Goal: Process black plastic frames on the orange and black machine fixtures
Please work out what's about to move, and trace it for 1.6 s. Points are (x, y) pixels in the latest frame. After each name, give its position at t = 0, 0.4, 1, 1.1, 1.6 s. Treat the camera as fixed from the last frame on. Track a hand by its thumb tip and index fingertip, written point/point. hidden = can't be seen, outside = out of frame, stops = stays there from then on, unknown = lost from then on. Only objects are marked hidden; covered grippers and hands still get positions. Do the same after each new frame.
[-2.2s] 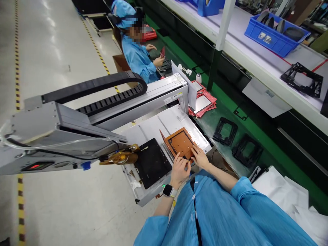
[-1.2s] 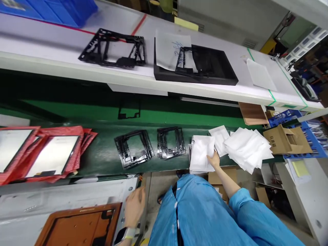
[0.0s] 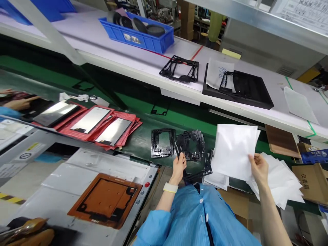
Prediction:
white foam sleeve: (234, 152) (226, 164) stops
bunch of black plastic frames: (194, 167) (173, 161) (165, 195) (159, 195) (144, 167)
left hand: (183, 153)/(184, 158) (163, 157)/(164, 163) (168, 171)/(161, 173) (159, 169)/(154, 164) (132, 194)/(145, 178)
right hand: (248, 156)/(249, 156) (230, 161)/(234, 163) (178, 166)/(179, 166) (174, 166)/(178, 166) (171, 162)/(169, 167)

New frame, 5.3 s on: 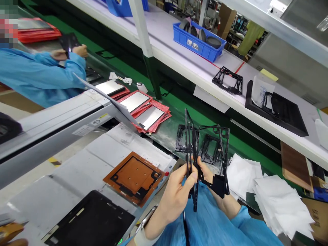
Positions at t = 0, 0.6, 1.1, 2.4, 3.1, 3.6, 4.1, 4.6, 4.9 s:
bunch of black plastic frames: (197, 161) (194, 161) (188, 157) (185, 150) (181, 152) (186, 138) (185, 138) hidden hidden
black plastic frame: hidden hidden (195, 161) (235, 81) (228, 80) stops
black hinged fixture lid: (90, 222) (90, 222) (90, 222) (90, 222) (90, 222) (90, 222) outside hidden hidden
left hand: (197, 170)/(195, 183) (201, 172)/(199, 176) (194, 165)/(195, 164) (178, 149)/(178, 154) (175, 149)/(176, 154) (169, 149)/(169, 150) (119, 200)/(115, 205) outside outside

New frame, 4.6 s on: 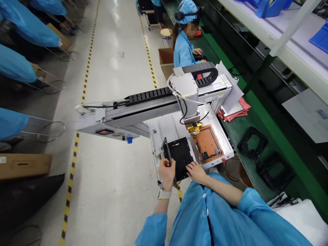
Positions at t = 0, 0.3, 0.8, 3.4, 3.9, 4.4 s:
black hinged fixture lid: (168, 161) (148, 174) (150, 173) hidden (184, 158) (160, 170)
black plastic frame: hidden hidden hidden (291, 138) (262, 140) (179, 163)
left hand: (172, 160)/(169, 163) (144, 172)/(141, 177) (142, 172)/(139, 175) unknown
right hand: (187, 174)/(186, 169) (184, 176)/(183, 173) (186, 180)/(184, 180) (245, 154)/(245, 152) (231, 165)/(227, 162) (185, 173)/(183, 172)

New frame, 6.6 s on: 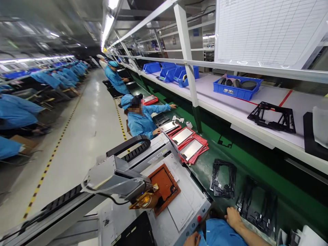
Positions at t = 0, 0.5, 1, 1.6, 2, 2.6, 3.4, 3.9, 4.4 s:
orange hinged fixture lid: (162, 189) (162, 189) (162, 189) (162, 189) (174, 211) (156, 211) (161, 211) (160, 209) (159, 208)
black plastic frame: (163, 189) (163, 189) (163, 189) (163, 189) (163, 189) (174, 207) (150, 214) (165, 198) (181, 181)
right hand: (227, 218)/(226, 216) (227, 217)/(227, 215) (225, 216)/(228, 219) (223, 222)/(226, 226) (220, 214)/(218, 216) (186, 230)/(186, 228) outside/(178, 241) (189, 230)/(178, 229) (191, 219)/(187, 214)

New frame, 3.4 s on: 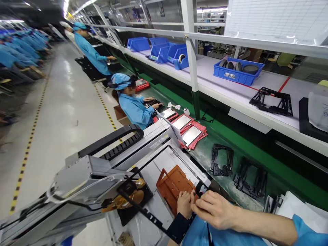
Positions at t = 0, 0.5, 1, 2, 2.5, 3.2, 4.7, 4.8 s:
orange hinged fixture lid: (167, 190) (167, 187) (168, 185) (173, 182) (165, 187) (159, 191) (179, 187) (179, 187)
black plastic frame: (165, 189) (171, 176) (197, 156) hidden hidden hidden hidden hidden
black plastic frame: hidden hidden hidden (222, 158) (211, 160) (176, 186) (179, 188) (179, 188)
right hand: (196, 212)/(192, 209) (202, 199)/(193, 199) (203, 190)/(199, 186) (220, 172)/(222, 169) (211, 180)/(210, 180) (187, 206)/(187, 207) (240, 194)/(241, 186) (240, 195)/(240, 187)

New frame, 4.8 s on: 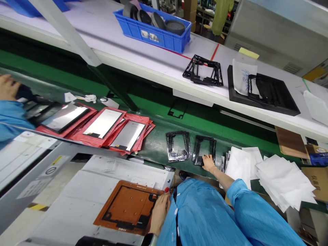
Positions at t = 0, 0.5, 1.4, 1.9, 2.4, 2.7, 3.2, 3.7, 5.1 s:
stack of black plastic frames: (204, 150) (211, 150) (144, 190) (137, 200) (170, 177) (202, 147) (203, 151) (199, 148) (199, 148)
stack of black plastic frames: (178, 146) (178, 146) (178, 146) (178, 146) (178, 146) (178, 146) (178, 146) (179, 145) (160, 160)
left hand: (168, 199)/(172, 196) (174, 190)/(176, 189) (129, 195)/(145, 183) (125, 189)/(143, 186) (155, 185)/(160, 183) (169, 191)/(172, 191) (161, 197)/(164, 196) (156, 205)/(159, 204) (162, 195)/(166, 194)
right hand: (203, 166)/(202, 159) (210, 157)/(209, 156) (202, 161)/(199, 160) (198, 159)/(196, 160) (206, 168)/(205, 164) (205, 161)/(204, 159) (204, 166)/(204, 159) (179, 160)/(176, 153) (187, 152)/(184, 148)

